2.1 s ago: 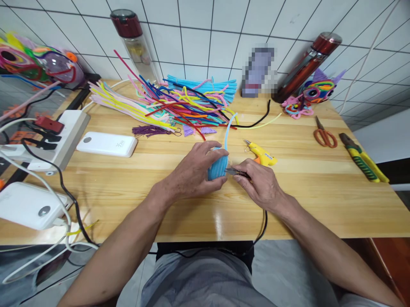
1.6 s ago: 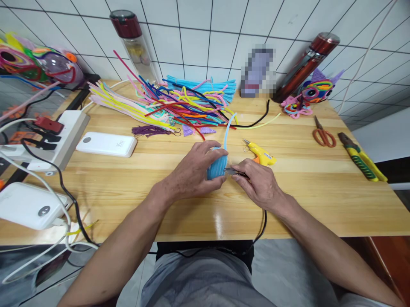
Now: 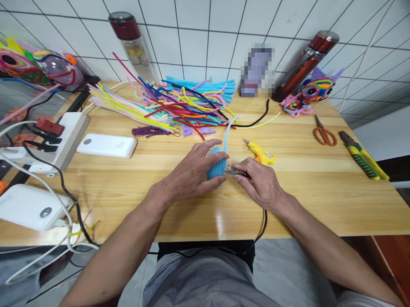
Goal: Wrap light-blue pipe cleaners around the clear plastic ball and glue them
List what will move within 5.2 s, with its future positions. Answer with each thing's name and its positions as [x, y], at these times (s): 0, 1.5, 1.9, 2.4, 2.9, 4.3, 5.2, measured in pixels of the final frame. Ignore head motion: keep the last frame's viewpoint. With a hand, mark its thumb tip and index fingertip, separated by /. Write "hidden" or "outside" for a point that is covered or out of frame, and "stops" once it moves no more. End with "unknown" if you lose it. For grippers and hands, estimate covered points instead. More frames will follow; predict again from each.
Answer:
clear plastic ball wrapped with light-blue pipe cleaners: [219, 165] [219, 164] [218, 164] [219, 164] [219, 164] [216, 170] [216, 174]
black thread snips: [238, 171] [238, 171] [237, 171] [237, 171] [244, 169] [287, 154] [287, 154]
left hand: [223, 179]/[229, 161] [223, 178]/[229, 160] [224, 177]/[228, 160] [223, 178]/[228, 160] [223, 177]/[228, 159] [211, 167]/[219, 150] [219, 174]/[225, 158]
right hand: [234, 176]/[230, 170] [235, 175]/[229, 169] [235, 175]/[230, 169] [234, 175]/[230, 170] [233, 174]/[233, 167] [213, 183]/[212, 161] [214, 188]/[213, 172]

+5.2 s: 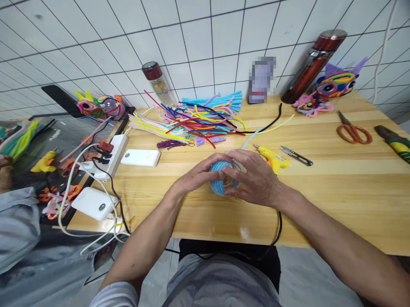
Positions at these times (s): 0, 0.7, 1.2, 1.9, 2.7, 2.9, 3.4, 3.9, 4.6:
clear plastic ball wrapped with light-blue pipe cleaners: [224, 177] [224, 167] [228, 166] [230, 167] stops
left hand: [226, 177]/[232, 163] [226, 170]/[227, 154] [219, 164]/[225, 153] [218, 163]/[226, 148] [224, 167]/[226, 148] stops
right hand: [223, 190]/[221, 175] [223, 185]/[237, 149] [220, 183]/[232, 151] [220, 182]/[230, 146] [220, 182]/[229, 146] [221, 180]/[231, 145] [221, 180]/[232, 145] [221, 179]/[233, 144] [222, 183]/[232, 143]

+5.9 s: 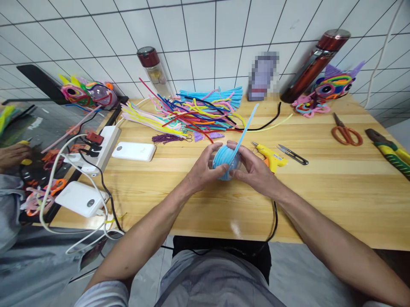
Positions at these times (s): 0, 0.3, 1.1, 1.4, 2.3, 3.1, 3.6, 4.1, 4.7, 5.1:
left hand: [230, 166]/[222, 146] [231, 167]/[223, 147] [232, 169]/[225, 148] [232, 170]/[225, 148] [231, 169]/[225, 147] [230, 171]/[224, 147] [229, 168]/[225, 147] [229, 169]/[225, 146] [219, 152]/[225, 141] [223, 159]/[227, 146]
right hand: [228, 172]/[225, 146] [228, 174]/[224, 146] [234, 158]/[236, 155] [232, 158]/[235, 155] [231, 158]/[234, 153] [231, 158]/[234, 154] [230, 158]/[233, 154] [231, 157]/[234, 153] [224, 177]/[231, 142] [221, 174]/[229, 145]

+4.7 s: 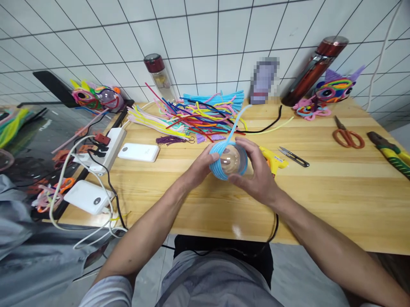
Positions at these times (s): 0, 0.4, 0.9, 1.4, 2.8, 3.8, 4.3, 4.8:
clear plastic ball wrapped with light-blue pipe cleaners: [228, 160] [231, 163] [231, 163] [232, 162] [219, 159] [220, 155] [223, 158] [222, 159]
yellow hot glue gun: [274, 160] [274, 160] [274, 160] [274, 160] [273, 161] [292, 132] [280, 145] [270, 155]
left hand: [220, 153]/[227, 143] [225, 160]/[229, 147] [226, 165]/[229, 148] [228, 167]/[229, 147] [195, 160]/[220, 134] [206, 148]/[219, 141] [208, 151]/[223, 144] [211, 154]/[225, 144]
right hand: [226, 177]/[233, 143] [223, 174]/[231, 147] [223, 175]/[233, 148] [223, 175]/[232, 146] [270, 169]/[279, 176] [267, 155]/[264, 152] unknown

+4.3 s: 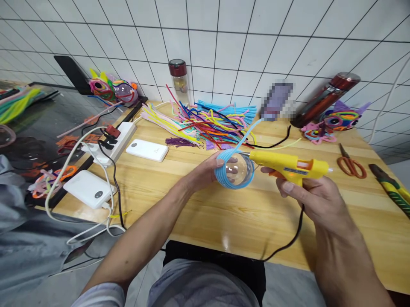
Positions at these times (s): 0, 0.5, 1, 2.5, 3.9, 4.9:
yellow hot glue gun: [293, 166] [281, 173] [286, 176] [277, 176] [293, 168] [269, 178]
left hand: [223, 161]/[235, 155] [225, 164]/[236, 155] [228, 167]/[234, 154] [229, 167]/[234, 151] [228, 161]/[229, 148] [232, 168]/[230, 153]

